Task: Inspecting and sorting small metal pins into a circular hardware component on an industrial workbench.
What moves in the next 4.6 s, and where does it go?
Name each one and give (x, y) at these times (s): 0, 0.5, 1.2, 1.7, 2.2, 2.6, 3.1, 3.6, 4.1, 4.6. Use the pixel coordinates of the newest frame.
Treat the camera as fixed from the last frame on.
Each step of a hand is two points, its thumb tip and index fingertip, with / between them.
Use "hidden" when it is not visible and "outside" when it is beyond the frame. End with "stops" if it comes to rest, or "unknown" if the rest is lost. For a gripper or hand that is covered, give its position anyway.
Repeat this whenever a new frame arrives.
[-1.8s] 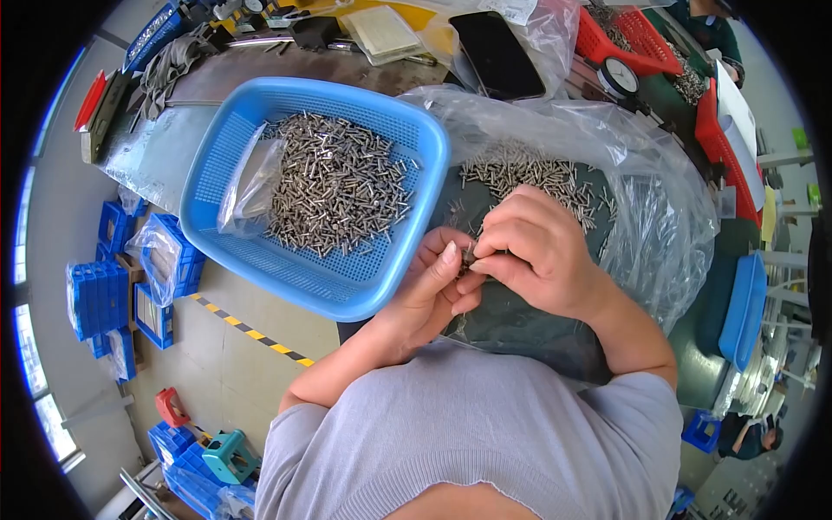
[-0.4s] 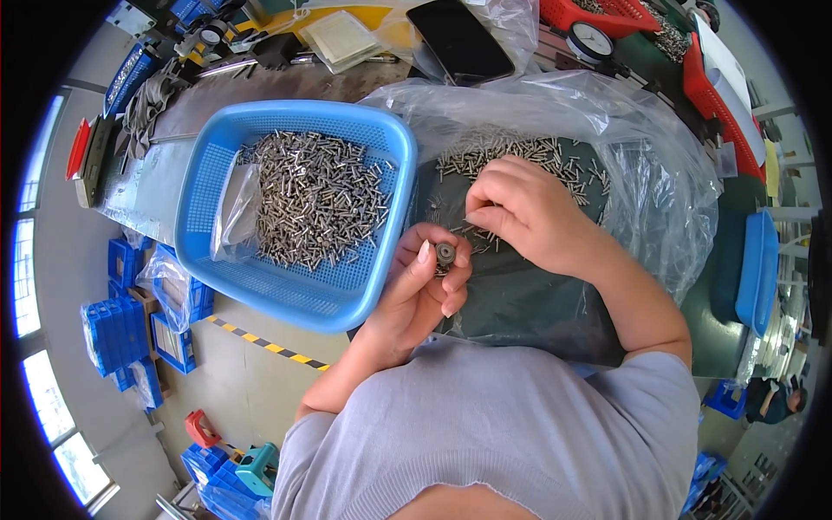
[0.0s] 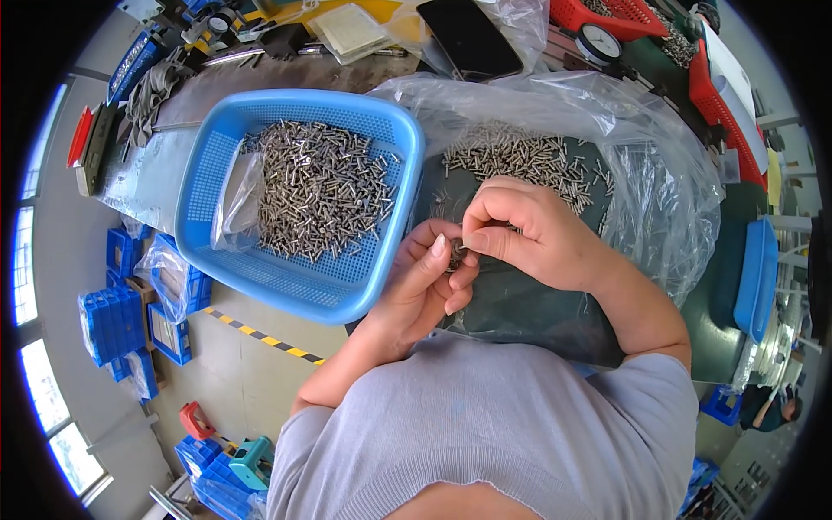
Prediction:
round metal ring gauge: (458, 250) (458, 251) (461, 247) (459, 248) (460, 254) (455, 259) (441, 252) (462, 273) (462, 266) (458, 249)
handful of metal pins: (454, 264) (453, 268) (454, 268) (452, 265) (447, 266) (443, 266) (437, 266) (443, 266) (449, 265) (454, 265)
small metal pin: hidden hidden hidden (473, 226) (462, 247) hidden hidden hidden hidden hidden
left hand: (438, 236)/(461, 236) (441, 238)/(466, 240) (444, 239)/(468, 233) (443, 241)/(465, 230) (444, 243)/(461, 242) (438, 248)/(464, 252) (420, 242)/(444, 233) (443, 262)/(462, 262) (446, 254)/(464, 254) (440, 238)/(461, 233)
right hand: (473, 239)/(480, 233) (468, 258)/(473, 237) (488, 209)/(488, 198) (483, 217)/(493, 214) (471, 245)/(483, 227) (462, 265)/(469, 240) (488, 205)/(490, 192) (472, 229)/(475, 221) (476, 214)/(476, 203) (476, 245)/(478, 231)

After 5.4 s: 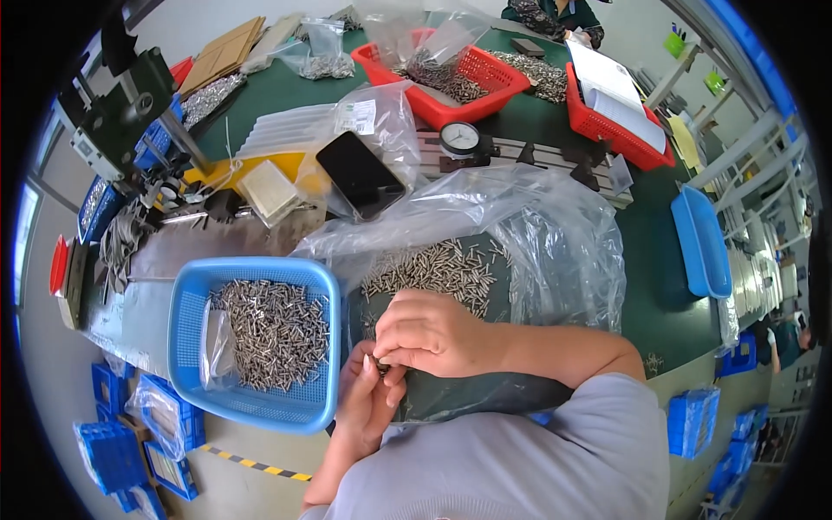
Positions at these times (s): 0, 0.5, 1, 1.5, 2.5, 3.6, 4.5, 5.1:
small metal pin: hidden hidden hidden hidden hidden (399, 312) (390, 348) hidden
left hand: (366, 355)/(384, 348) (345, 352)/(364, 348) (338, 349)/(359, 333) (344, 349)/(363, 337) (370, 363)/(387, 348) (366, 350)/(385, 336) (374, 353)/(389, 339) (377, 358)/(396, 345)
right hand: (390, 358)/(386, 350) (385, 365)/(382, 355) (375, 360)/(372, 352) (377, 361)/(378, 347) (418, 297)/(411, 289) (405, 310)/(406, 302) (401, 344)/(399, 334) (404, 353)/(392, 344)

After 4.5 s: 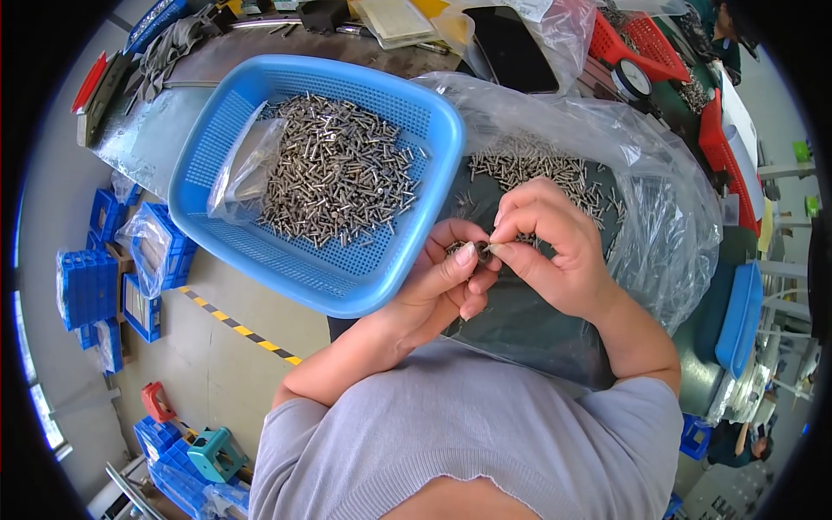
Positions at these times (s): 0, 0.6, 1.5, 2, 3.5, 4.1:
handful of metal pins: (456, 248) (460, 257) (470, 271) (467, 270) (376, 251) hidden
left hand: (470, 245)/(486, 236) (472, 252)/(490, 247) (467, 240)/(490, 238) (459, 231)/(486, 234) (345, 212)/(413, 220) (255, 373)/(265, 380)
right hand: (502, 248)/(510, 236) (499, 260)/(495, 243) (513, 219)/(514, 205) (508, 223)/(510, 220) (483, 274)/(480, 245) (481, 271)/(473, 248)

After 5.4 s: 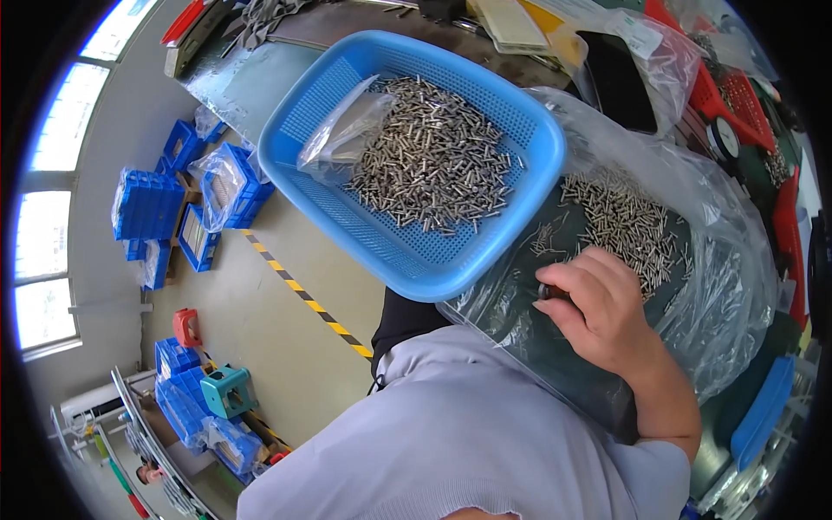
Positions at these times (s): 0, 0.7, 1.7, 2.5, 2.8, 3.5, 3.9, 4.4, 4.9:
round metal ring gauge: (546, 292) (552, 268) (579, 265) (577, 280) (580, 289) (576, 297) (577, 295) (576, 299) (571, 285)
small metal pin: hidden hidden hidden (593, 287) (587, 291) (580, 303) (582, 299) hidden hidden
left hand: (364, 386)/(360, 395) (360, 348)/(365, 353) (573, 260)/(578, 260) (568, 273)/(574, 270) (572, 282)/(578, 278) (571, 290)/(575, 287) (573, 289)/(576, 285) (572, 292)/(574, 285) (562, 268)/(573, 268)
right hand: (549, 301)/(554, 275) (552, 286)/(563, 262) (624, 268)/(633, 248) (600, 297)/(608, 288) (595, 299)/(602, 290) (587, 313)/(598, 301) (588, 307)/(598, 299) (583, 303)/(592, 286) (583, 296)/(599, 278)

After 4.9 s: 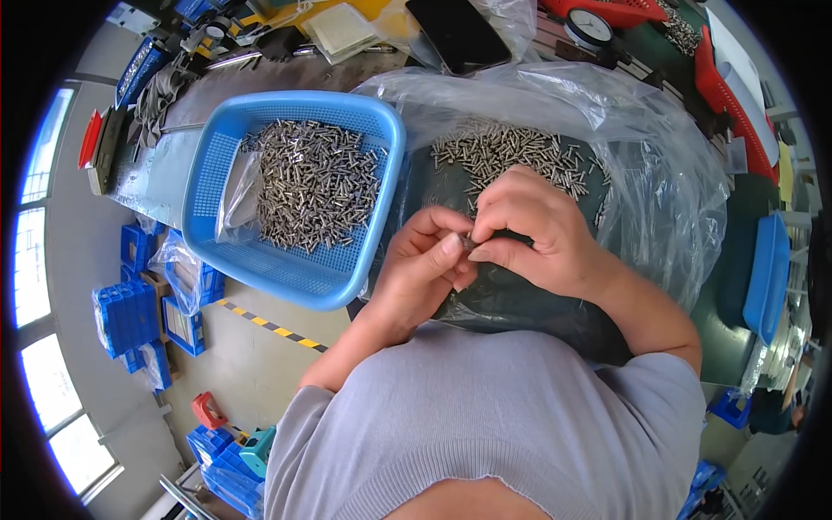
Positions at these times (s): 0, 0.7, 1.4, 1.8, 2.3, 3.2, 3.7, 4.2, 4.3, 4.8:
round metal ring gauge: (467, 243) (438, 251) (467, 239) (470, 243) (473, 246) (469, 239) (445, 230) (469, 241) (470, 243) (471, 248)
small metal pin: hidden hidden (484, 223) (479, 239) (479, 245) hidden hidden hidden hidden hidden
small metal pin: hidden hidden hidden hidden hidden hidden hidden (477, 237) (477, 240) (473, 254)
left hand: (447, 233)/(466, 226) (411, 244)/(442, 236) (448, 234)/(464, 226) (455, 234)/(470, 226) (458, 235)/(473, 229) (452, 231)/(471, 227) (425, 224)/(444, 211) (451, 230)/(469, 224) (454, 232)/(470, 226) (456, 233)/(473, 231)
right hand: (483, 249)/(486, 227) (484, 223)/(487, 220) (498, 218)/(489, 210) (491, 239)/(491, 229) (490, 253)/(492, 237) (489, 249)/(496, 232) (495, 220)/(491, 208) (490, 238)/(488, 231) (490, 242)/(487, 233) (485, 254)/(487, 232)

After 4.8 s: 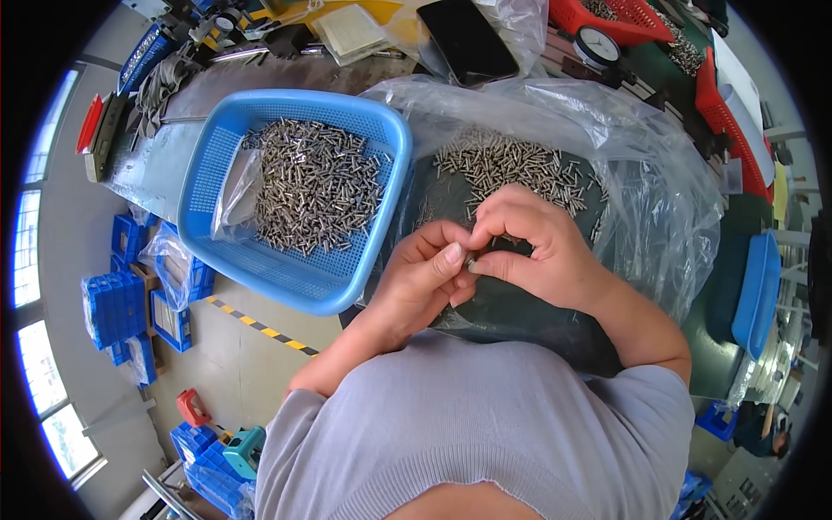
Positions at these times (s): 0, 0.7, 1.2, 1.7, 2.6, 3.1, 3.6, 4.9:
round metal ring gauge: (469, 259) (457, 250) (448, 243) (458, 247) (469, 257) (462, 239) (462, 242) (464, 249)
right hand: (482, 265)/(486, 243) (484, 231)/(483, 218) (485, 236)/(488, 231) (490, 234)/(490, 228) (478, 262)/(485, 243) (495, 208)/(481, 187) (497, 212)/(504, 203) (481, 248)/(486, 239)

